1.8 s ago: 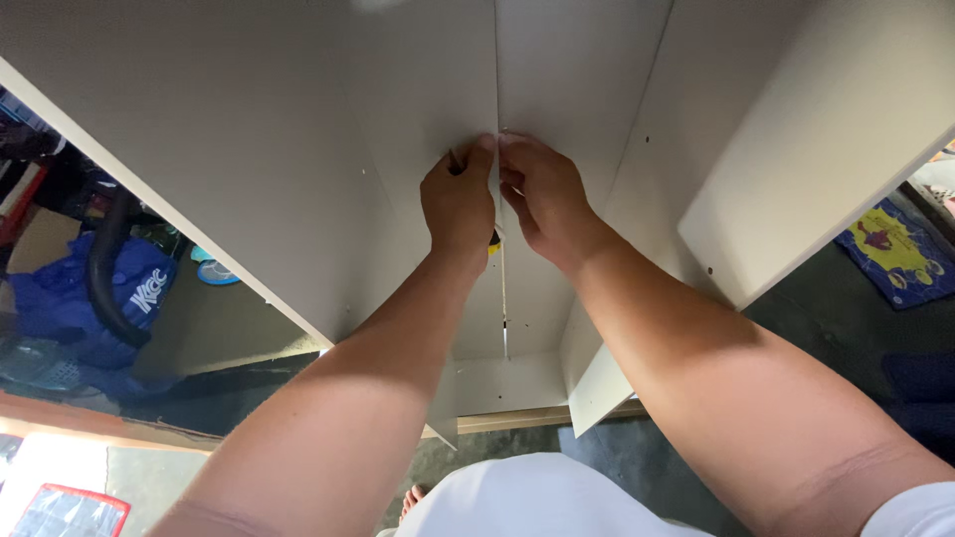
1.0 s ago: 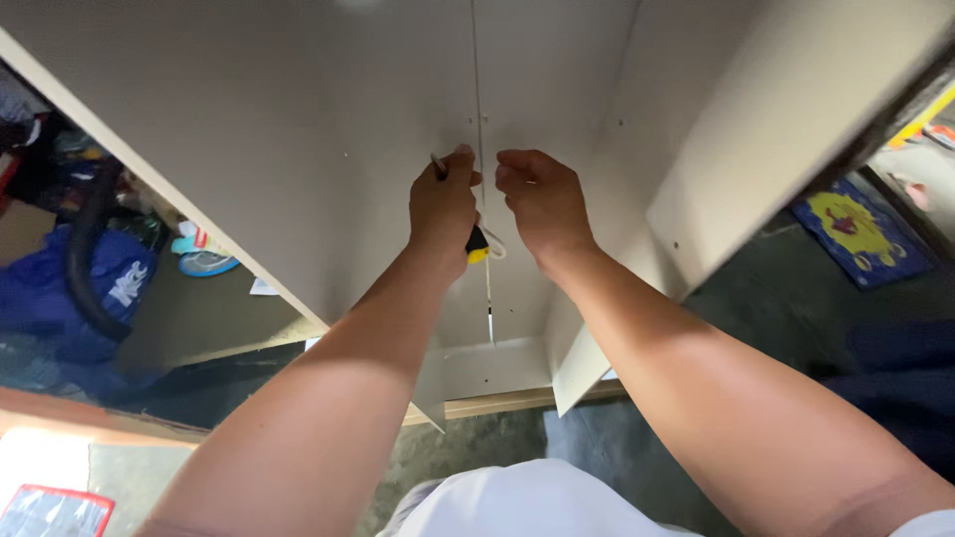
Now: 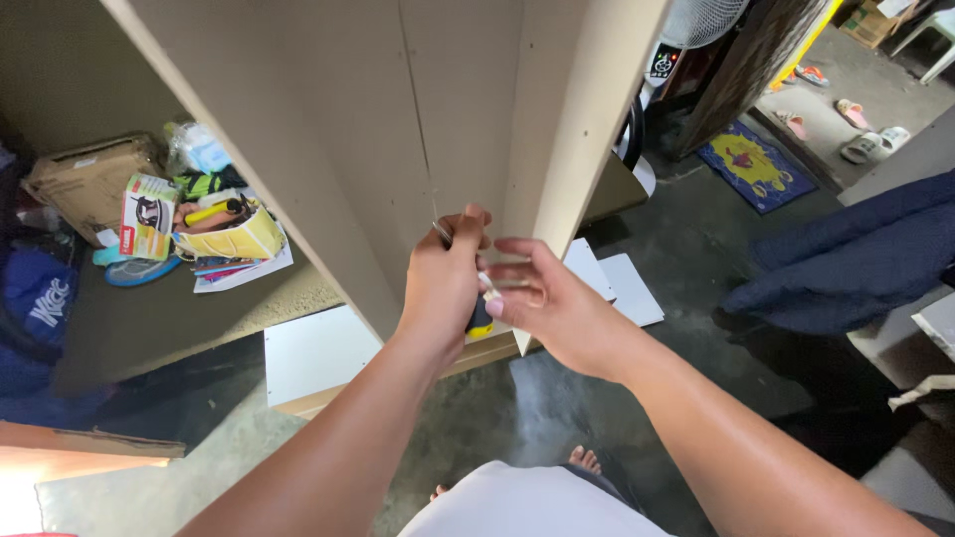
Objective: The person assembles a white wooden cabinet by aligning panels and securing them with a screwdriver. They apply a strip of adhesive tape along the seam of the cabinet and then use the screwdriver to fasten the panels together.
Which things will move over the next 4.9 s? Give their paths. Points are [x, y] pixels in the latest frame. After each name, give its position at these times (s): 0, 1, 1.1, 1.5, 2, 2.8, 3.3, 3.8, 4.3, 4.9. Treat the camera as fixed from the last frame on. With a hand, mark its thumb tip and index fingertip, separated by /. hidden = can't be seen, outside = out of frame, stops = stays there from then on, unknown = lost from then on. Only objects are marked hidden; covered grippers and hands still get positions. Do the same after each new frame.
tall white wooden cabinet with brown back: [425, 104] [425, 104] [425, 104] [425, 104] [425, 104] [425, 104] [425, 104] [425, 104] [395, 115] [445, 111]
white-handled scissors: [472, 265] [515, 291] [487, 274] [460, 252] [433, 248] [439, 241] [484, 234] [580, 202] [584, 71] [434, 131]
black and yellow screwdriver: [477, 318] [497, 343] [458, 338] [417, 315] [395, 329] [437, 300] [492, 280] hidden hidden hidden
left hand: [475, 211]/[489, 228] [503, 236]/[500, 250] [466, 237]/[466, 250] [419, 233]/[421, 232] [380, 256]/[389, 254] [447, 215]/[449, 213] [498, 185]/[495, 191] [616, 152]/[561, 134] [622, 40]/[587, 63] [478, 92]/[467, 51]
right hand: [493, 305]/[492, 248] [508, 279]/[491, 274] [478, 262]/[464, 254] [446, 232]/[437, 227] [411, 232]/[408, 237] [455, 184]/[447, 163] [560, 229]/[536, 233] [586, 71]/[567, 63] outside outside

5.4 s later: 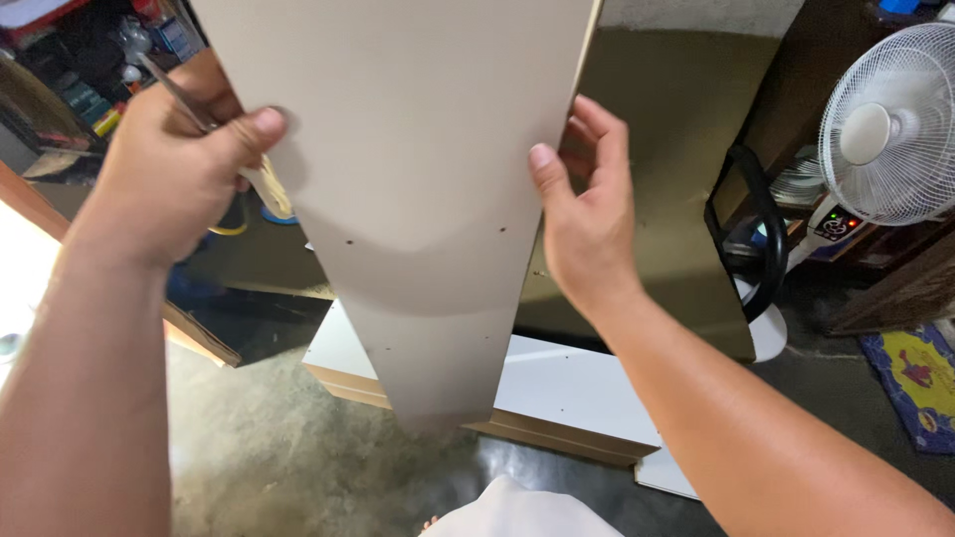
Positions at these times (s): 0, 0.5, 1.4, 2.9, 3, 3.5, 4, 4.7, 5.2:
tall white wooden cabinet with brown back: [418, 164] [378, 151] [372, 169] [449, 157] [443, 160] [458, 165] [449, 162] [431, 167] [450, 167]
white-handled scissors: [224, 142] [189, 107] [189, 153] [277, 168] [276, 150] [289, 126] [293, 120] [287, 257] [449, 268]
black and yellow screwdriver: [228, 213] [186, 166] [191, 223] [282, 225] [274, 203] [277, 166] [285, 162] hidden hidden
left hand: [280, 119]/[281, 66] [237, 85]/[242, 59] [234, 124]/[237, 100] [287, 120]/[276, 93] [279, 102]/[283, 75] [302, 82]/[317, 54] [297, 63]/[309, 50] [293, 200]/[294, 199] [464, 232]/[455, 214]
right hand: [534, 151]/[560, 105] [471, 178]/[485, 128] outside [612, 61]/[593, 61] [622, 60]/[609, 55] [621, 81]/[630, 68] [603, 91]/[624, 68] [581, 112]/[600, 87] [484, 196]/[496, 204]

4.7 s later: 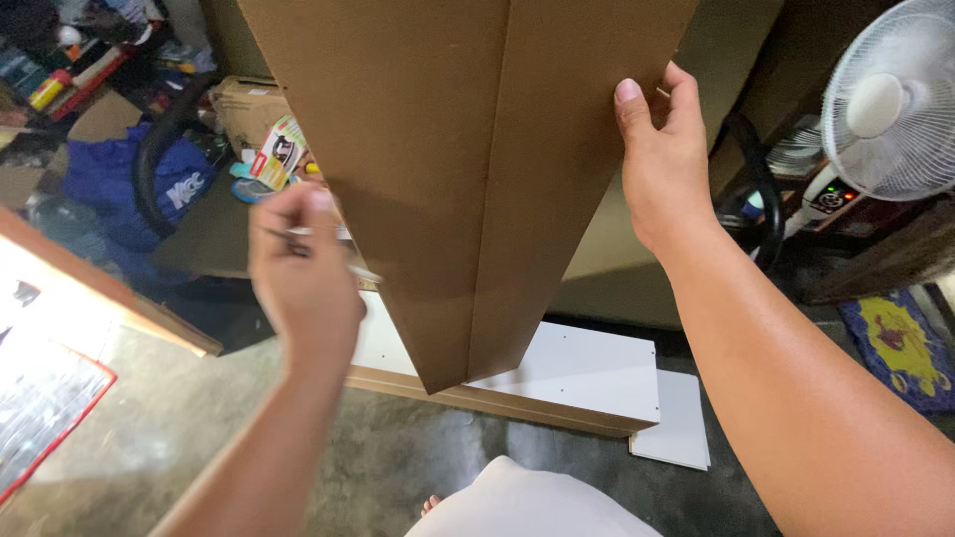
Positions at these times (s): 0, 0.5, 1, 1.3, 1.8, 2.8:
tall white wooden cabinet with brown back: [463, 149] [489, 150] stops
white-handled scissors: [325, 254] [486, 255] [488, 256] [507, 250] [489, 260] [461, 261]
black and yellow screwdriver: hidden hidden [505, 321] [518, 316] [501, 313] [452, 319]
left hand: [330, 193]/[327, 190] [503, 219]/[489, 198] [500, 226]/[498, 205] [514, 224]/[517, 199] [508, 208]/[511, 215] [493, 228]/[495, 232]
right hand: [629, 90]/[644, 62] [526, 181]/[534, 188] [513, 185]/[514, 203] [524, 200]/[530, 213] [522, 221]/[526, 217] [511, 233]/[500, 227]

